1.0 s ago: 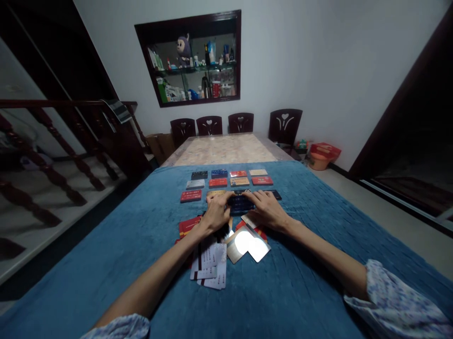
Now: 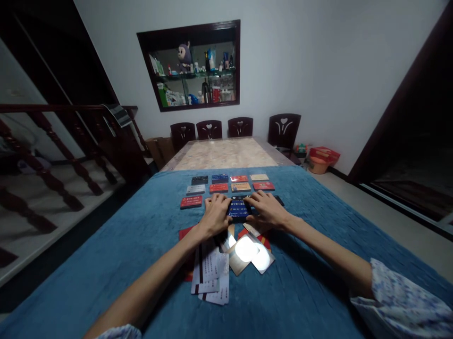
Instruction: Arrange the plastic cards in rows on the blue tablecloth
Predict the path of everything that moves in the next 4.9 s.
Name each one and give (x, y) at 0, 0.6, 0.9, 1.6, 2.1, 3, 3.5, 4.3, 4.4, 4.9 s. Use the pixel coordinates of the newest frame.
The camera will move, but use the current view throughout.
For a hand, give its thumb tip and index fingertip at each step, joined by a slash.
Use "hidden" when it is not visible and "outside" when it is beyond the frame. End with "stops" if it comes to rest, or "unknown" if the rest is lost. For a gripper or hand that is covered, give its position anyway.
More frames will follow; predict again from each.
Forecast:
dark blue plastic card: (238, 209) (228, 195) (224, 187) (221, 176) stops
left hand: (228, 218)/(234, 204) (221, 204)/(224, 194) (218, 194)/(220, 187) (214, 183)/(217, 177) (214, 183)/(217, 178) (216, 184)/(216, 180) (214, 181)/(216, 172) (209, 208)/(212, 203) (207, 213)/(212, 208) (200, 234)/(206, 232)
right hand: (248, 218)/(242, 201) (238, 202)/(234, 191) (234, 193)/(233, 186) (229, 181)/(228, 176) (228, 181)/(226, 177) (227, 184)/(225, 179) (227, 180)/(223, 172) (229, 197)/(225, 198) (229, 202)/(225, 202) (219, 237)/(215, 239)

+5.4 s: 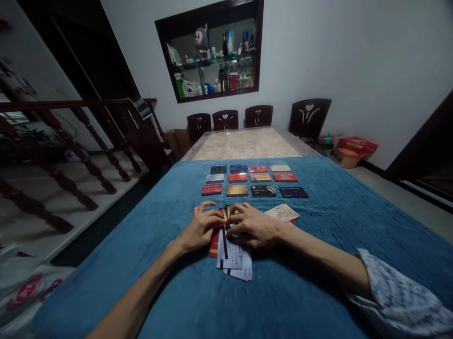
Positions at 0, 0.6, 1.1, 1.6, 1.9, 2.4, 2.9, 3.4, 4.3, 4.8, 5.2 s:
white card with magnetic stripe: (226, 246) (231, 234) (230, 225) (231, 224) (231, 222) (227, 214) (227, 210) (228, 207) (220, 199) (217, 184) (216, 178)
left hand: (215, 225)/(227, 227) (225, 245)/(235, 226) (231, 234)/(226, 225) (223, 233)/(231, 223) (223, 228)/(229, 225) (217, 216)/(224, 212) (215, 215)/(223, 205) (216, 214)/(221, 199) (213, 206)/(219, 193) (210, 192)/(215, 185) (208, 185)/(212, 180)
right hand: (236, 240)/(227, 239) (238, 221)/(233, 220) (236, 237)/(238, 224) (239, 234)/(237, 222) (240, 232)/(238, 221) (240, 212)/(230, 210) (239, 211)/(231, 204) (239, 213)/(232, 199) (230, 206)/(227, 193) (225, 191)/(225, 183) (223, 184)/(223, 180)

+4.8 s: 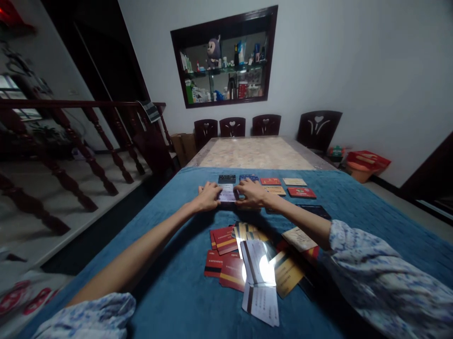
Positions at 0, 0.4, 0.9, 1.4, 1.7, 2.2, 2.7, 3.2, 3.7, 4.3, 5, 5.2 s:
white card with magnetic stripe: (227, 195) (225, 188) stops
red plastic card: (225, 239) (225, 239) (225, 239) (225, 239) (225, 239) (225, 239) (225, 239) (225, 233) (217, 231) stops
left hand: (219, 203)/(224, 195) (216, 195)/(220, 189) (215, 193)/(219, 190) (215, 194)/(219, 191) (216, 194)/(219, 188) (216, 200)/(221, 196) (223, 239)/(231, 238) (219, 245)/(225, 240) (212, 249)/(215, 233) (206, 246)/(214, 239) (202, 240)/(205, 244) (203, 242)/(205, 246)
right hand: (236, 204)/(236, 195) (233, 195)/(233, 190) (233, 192)/(230, 188) (230, 193)/(228, 187) (232, 193)/(230, 187) (231, 193)/(227, 188) (232, 219)/(231, 221) (231, 236)/(229, 233) (227, 236)/(226, 233) (225, 241)/(221, 232) (223, 232)/(224, 234) (220, 241)/(220, 239)

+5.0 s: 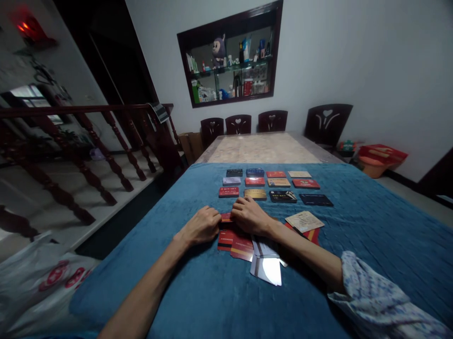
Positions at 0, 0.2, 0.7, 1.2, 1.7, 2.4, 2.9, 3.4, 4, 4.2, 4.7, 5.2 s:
red plastic card: (226, 218) (225, 219) (222, 218) (222, 214) (221, 214) (224, 212) (226, 208) (228, 197) (229, 191) stops
left hand: (214, 223)/(216, 227) (215, 224)/(217, 228) (210, 217)/(218, 217) (211, 215)/(218, 210) (213, 221)/(218, 209) (215, 222)/(219, 207) (217, 216)/(223, 203) (220, 205)/(225, 194) (221, 197)/(226, 189) (222, 198)/(226, 191) stops
right hand: (233, 217)/(233, 219) (230, 223)/(230, 223) (230, 213)/(228, 213) (234, 214)/(225, 207) (232, 216)/(225, 205) (234, 220)/(229, 205) (235, 216)/(233, 203) (238, 206)/(237, 196) (238, 197)/(238, 192) stops

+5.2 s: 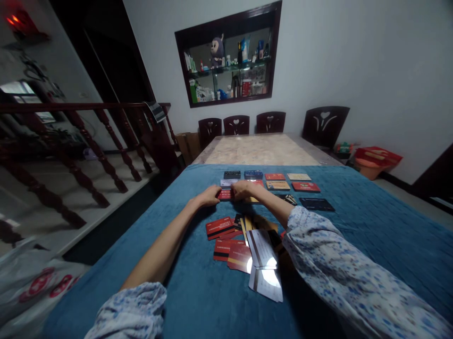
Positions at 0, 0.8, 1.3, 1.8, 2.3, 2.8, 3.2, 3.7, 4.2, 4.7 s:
white card with magnetic stripe: (263, 248) (263, 248) (263, 248) (263, 248) (265, 243) (260, 236) (257, 230) (255, 223) (253, 219) (250, 219)
left hand: (218, 201)/(222, 197) (218, 201)/(225, 190) (218, 202)/(225, 193) (235, 221)/(248, 214) (239, 242)/(267, 239) (250, 237)/(260, 228) (249, 237)/(254, 231) (244, 227)/(250, 224) (239, 219)/(245, 215) (236, 223)/(246, 214)

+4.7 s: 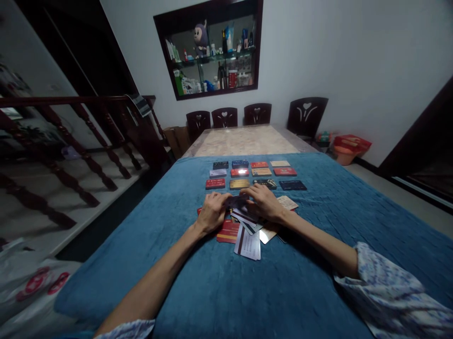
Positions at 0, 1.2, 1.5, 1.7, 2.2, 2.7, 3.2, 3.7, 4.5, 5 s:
white card with magnetic stripe: (236, 202) (235, 196) (235, 196) (234, 196) (228, 191) (220, 177) (218, 173) stops
left hand: (223, 207)/(232, 198) (225, 206)/(229, 189) (225, 205)/(229, 191) (225, 204)/(228, 190) (218, 198)/(224, 185) (213, 186)/(216, 178) (211, 178)/(213, 173) stops
right hand: (248, 200)/(239, 195) (245, 201)/(240, 188) (246, 202)/(240, 188) (245, 202)/(239, 189) (237, 198)/(233, 184) (229, 185)/(229, 177) (227, 178)/(226, 173) stops

